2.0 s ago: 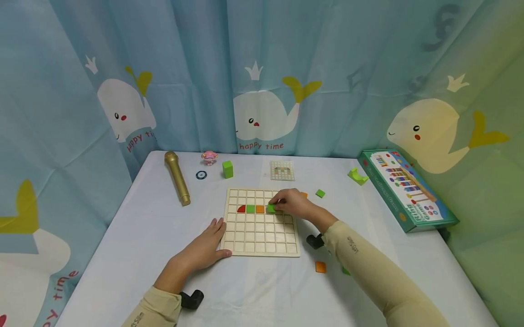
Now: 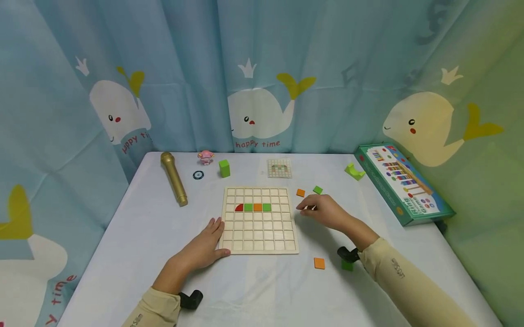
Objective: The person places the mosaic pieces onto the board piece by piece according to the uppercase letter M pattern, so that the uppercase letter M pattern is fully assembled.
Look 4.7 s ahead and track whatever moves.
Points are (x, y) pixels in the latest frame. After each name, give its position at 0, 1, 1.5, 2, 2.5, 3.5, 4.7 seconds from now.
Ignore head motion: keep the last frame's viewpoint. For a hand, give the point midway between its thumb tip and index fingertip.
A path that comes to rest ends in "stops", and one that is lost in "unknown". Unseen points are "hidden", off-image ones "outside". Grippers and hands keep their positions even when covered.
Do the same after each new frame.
red quarter-circle tile: hidden (373, 264) (373, 264) (371, 263) (372, 262) (358, 248) (329, 222)
right hand: (309, 212) (354, 238) (371, 252) (375, 264) (376, 266) (367, 248) (338, 222)

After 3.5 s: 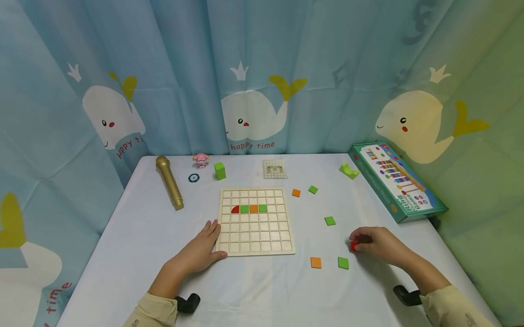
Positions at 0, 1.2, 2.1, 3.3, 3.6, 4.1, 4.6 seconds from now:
red quarter-circle tile: (354, 246) (324, 221) (307, 215) (284, 210) (278, 209) (273, 208) (271, 208)
right hand: (362, 246) (333, 221) (317, 213) (293, 209) (288, 208) (283, 207) (280, 208)

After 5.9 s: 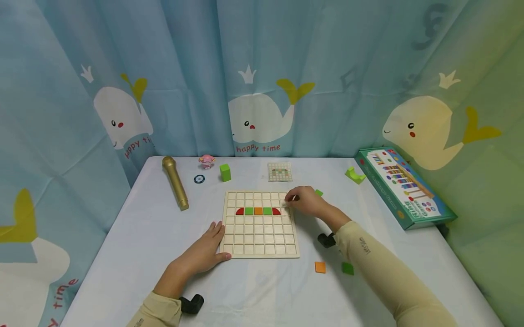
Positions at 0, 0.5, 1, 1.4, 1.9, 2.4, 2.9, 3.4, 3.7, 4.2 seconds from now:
green square tile: (319, 193) (319, 193) (318, 193) (317, 193) (317, 192) (316, 193) (309, 192) (302, 193) (296, 195) (290, 197)
right hand: (296, 203) (311, 197) (324, 193) (329, 193) (328, 192) (327, 192) (322, 191) (314, 192) (308, 194) (302, 195)

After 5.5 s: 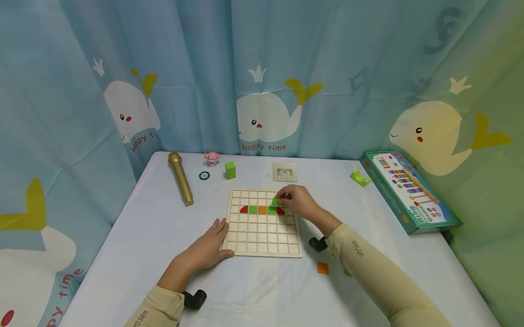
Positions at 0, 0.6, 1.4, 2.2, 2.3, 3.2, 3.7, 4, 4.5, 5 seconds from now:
green square tile: (276, 203) (267, 206) (253, 211) (245, 216) stops
right hand: (287, 201) (278, 204) (264, 209) (255, 213) (254, 214) (252, 216) (261, 210) (269, 206) (284, 202) (298, 197)

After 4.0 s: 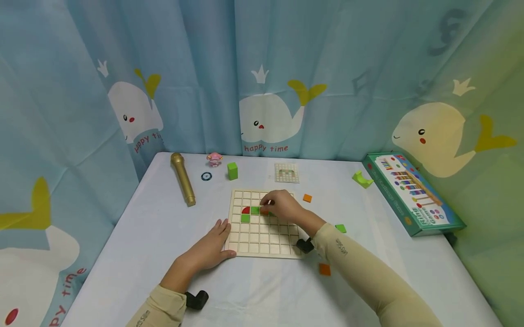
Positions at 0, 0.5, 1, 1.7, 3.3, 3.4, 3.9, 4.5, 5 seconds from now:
orange square tile: (307, 198) hidden hidden hidden (306, 197) (306, 197) (303, 192) (293, 192) (285, 195)
right hand: (271, 207) (286, 203) (300, 198) (313, 196) (315, 195) (315, 195) (314, 192) (302, 192) (295, 194)

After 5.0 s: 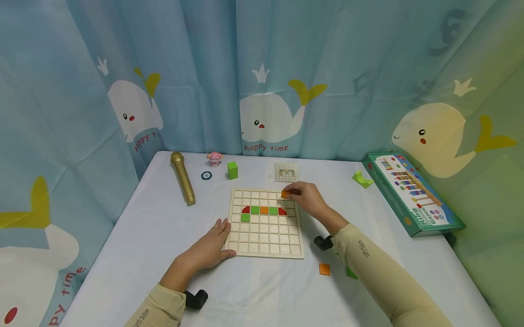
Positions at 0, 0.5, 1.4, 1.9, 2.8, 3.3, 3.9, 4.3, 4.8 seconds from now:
orange square tile: (285, 194) (277, 197) (264, 207) (257, 211) (248, 223) (244, 227) stops
right hand: (295, 194) (286, 198) (274, 204) (269, 209) (259, 220) (255, 225) (255, 227) (261, 223) (282, 217)

